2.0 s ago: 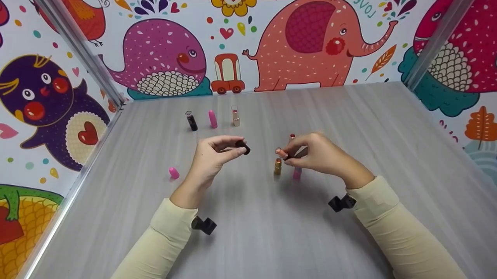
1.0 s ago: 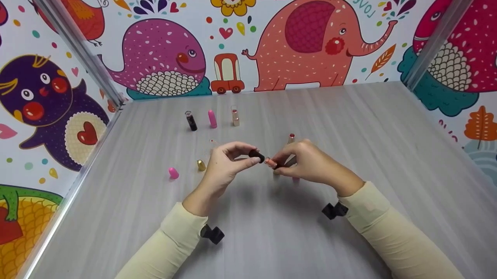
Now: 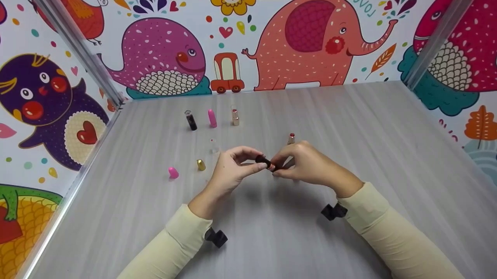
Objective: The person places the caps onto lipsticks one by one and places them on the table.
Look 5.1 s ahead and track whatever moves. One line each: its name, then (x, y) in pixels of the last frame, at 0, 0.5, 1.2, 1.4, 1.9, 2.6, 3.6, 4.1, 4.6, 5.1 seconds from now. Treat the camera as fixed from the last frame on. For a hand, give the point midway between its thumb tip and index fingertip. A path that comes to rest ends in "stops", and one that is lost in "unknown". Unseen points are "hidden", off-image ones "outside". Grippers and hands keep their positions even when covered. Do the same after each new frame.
black lipstick cap: (263, 162) (264, 162) (264, 162) (265, 162) (265, 163) (265, 164) (264, 159) (279, 138) (274, 114) (267, 96)
black lipstick body: (275, 168) (274, 169) (274, 169) (274, 169) (273, 169) (275, 170) (272, 166) (284, 148) (277, 127) (268, 110)
left hand: (264, 165) (265, 166) (266, 166) (266, 166) (267, 167) (268, 168) (260, 161) (201, 150) (176, 160) (170, 171)
right hand: (271, 175) (271, 176) (271, 177) (271, 176) (271, 177) (271, 178) (269, 173) (280, 153) (274, 128) (266, 109)

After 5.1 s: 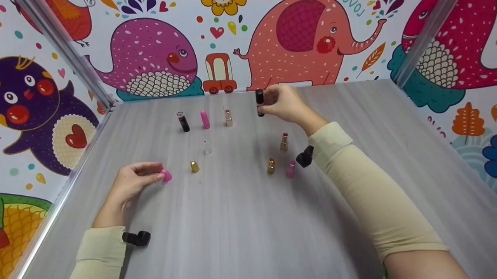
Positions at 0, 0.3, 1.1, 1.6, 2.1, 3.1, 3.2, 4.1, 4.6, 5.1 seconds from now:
black lipstick cap: (259, 96) (255, 97) (249, 98) (248, 105) stops
black lipstick body: (261, 110) (257, 110) (251, 111) (248, 116) stops
left hand: (163, 173) (168, 176) (172, 177) stops
right hand: (259, 109) (255, 110) (248, 110) (247, 117) (247, 118) (256, 109) (257, 108) (273, 118) (294, 144) (297, 169)

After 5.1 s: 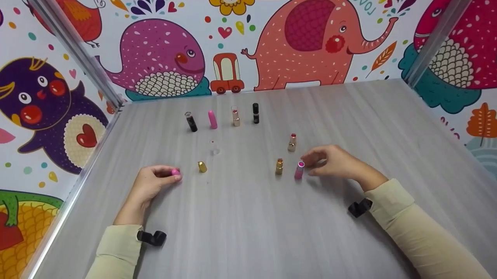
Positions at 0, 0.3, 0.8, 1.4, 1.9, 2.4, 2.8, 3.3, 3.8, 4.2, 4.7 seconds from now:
pink lipstick cap: (175, 174) (176, 174) (176, 174) (180, 166) (199, 148) (216, 133) (232, 126) (236, 128) (236, 126) (235, 126) (239, 126)
pink lipstick body: (299, 170) (299, 170) (299, 171) (300, 172) (300, 172) (300, 171) (299, 171) (300, 171) (305, 160) (305, 146) (294, 142)
left hand: (180, 178) (180, 177) (180, 177) (182, 167) (200, 148) (217, 132) (233, 126) (237, 128) stops
right hand: (305, 170) (299, 177) (297, 179) (298, 180) (298, 180) (298, 181) (298, 180) (298, 180) (304, 168) (303, 155) (291, 151)

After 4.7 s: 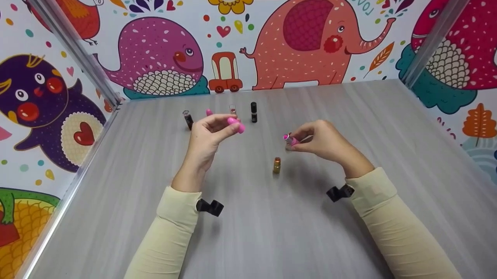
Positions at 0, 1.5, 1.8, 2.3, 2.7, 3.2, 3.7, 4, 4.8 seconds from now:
pink lipstick cap: (237, 125) (249, 130) (250, 131) (254, 134) stops
pink lipstick body: (291, 140) (265, 139) stops
left hand: (237, 124) (250, 130) (251, 131) (255, 134) (257, 136) (258, 136) (257, 136) (258, 136) (251, 132)
right hand: (289, 149) (263, 148) (262, 149) (262, 148) stops

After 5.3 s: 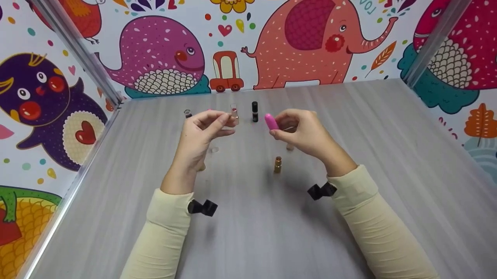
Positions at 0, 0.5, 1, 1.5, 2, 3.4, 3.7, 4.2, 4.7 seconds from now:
pink lipstick cap: (270, 121) (280, 113) (289, 110) (290, 102) (286, 99) (277, 106) stops
pink lipstick body: (275, 130) (283, 124) (289, 121) (290, 115) (285, 109) (276, 116) stops
left hand: (229, 120) (200, 130) (194, 147) (196, 157) (203, 165) stops
right hand: (271, 132) (278, 124) (287, 119) (288, 112) (284, 107) (276, 114) (276, 115) (282, 116) (292, 120)

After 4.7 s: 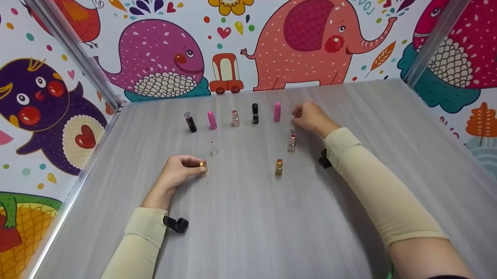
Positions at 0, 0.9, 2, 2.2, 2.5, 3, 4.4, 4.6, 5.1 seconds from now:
gold lipstick cap: (203, 166) (202, 166) (203, 166) (202, 166) (203, 166) (203, 166) (220, 153) (226, 152) (230, 153)
left hand: (205, 170) (205, 170) (206, 170) (205, 170) (205, 169) (205, 169) (220, 153) (226, 154) (231, 154)
right hand: (293, 122) (290, 127) (277, 172) stops

